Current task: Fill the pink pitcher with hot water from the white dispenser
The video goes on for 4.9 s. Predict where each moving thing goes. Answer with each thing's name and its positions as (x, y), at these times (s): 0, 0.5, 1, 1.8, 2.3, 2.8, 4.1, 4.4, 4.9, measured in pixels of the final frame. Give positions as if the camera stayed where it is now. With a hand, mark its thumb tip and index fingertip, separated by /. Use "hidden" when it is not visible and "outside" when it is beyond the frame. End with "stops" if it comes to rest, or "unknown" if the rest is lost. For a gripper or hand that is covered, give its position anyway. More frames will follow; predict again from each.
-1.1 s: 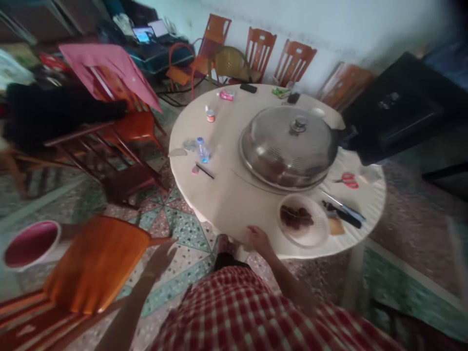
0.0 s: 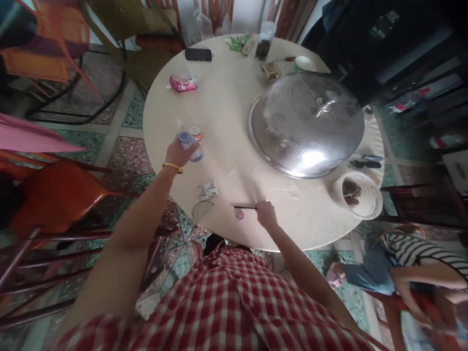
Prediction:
clear plastic water bottle with blue cap: (190, 145) (175, 132) (175, 132) (175, 132) (175, 132) (175, 132) (175, 132) hidden hidden
black pen: (247, 207) (248, 204) (239, 210) (262, 205) (240, 215) (249, 215) (318, 263) (341, 314) outside
small silver-white packet: (208, 190) (208, 190) (199, 177) (180, 167) (180, 167) (180, 167) (180, 167) hidden hidden
round clear plastic lid: (203, 211) (203, 211) (203, 211) (206, 205) (218, 213) (232, 224) (323, 276) hidden hidden
small pale stick: hidden (262, 202) (262, 202) (262, 202) (262, 202) (262, 202) (282, 211) (311, 260) outside
left hand: (197, 146)/(188, 142) (186, 154)/(173, 139) (199, 185)/(198, 171) (206, 210)/(202, 197) unknown
right hand: (259, 208)/(256, 209) (255, 215)/(252, 213) (240, 220)/(245, 213) (256, 215)/(259, 218) (239, 225)/(238, 225) (249, 225)/(244, 225) (318, 278)/(305, 269) (331, 321)/(320, 306) outside

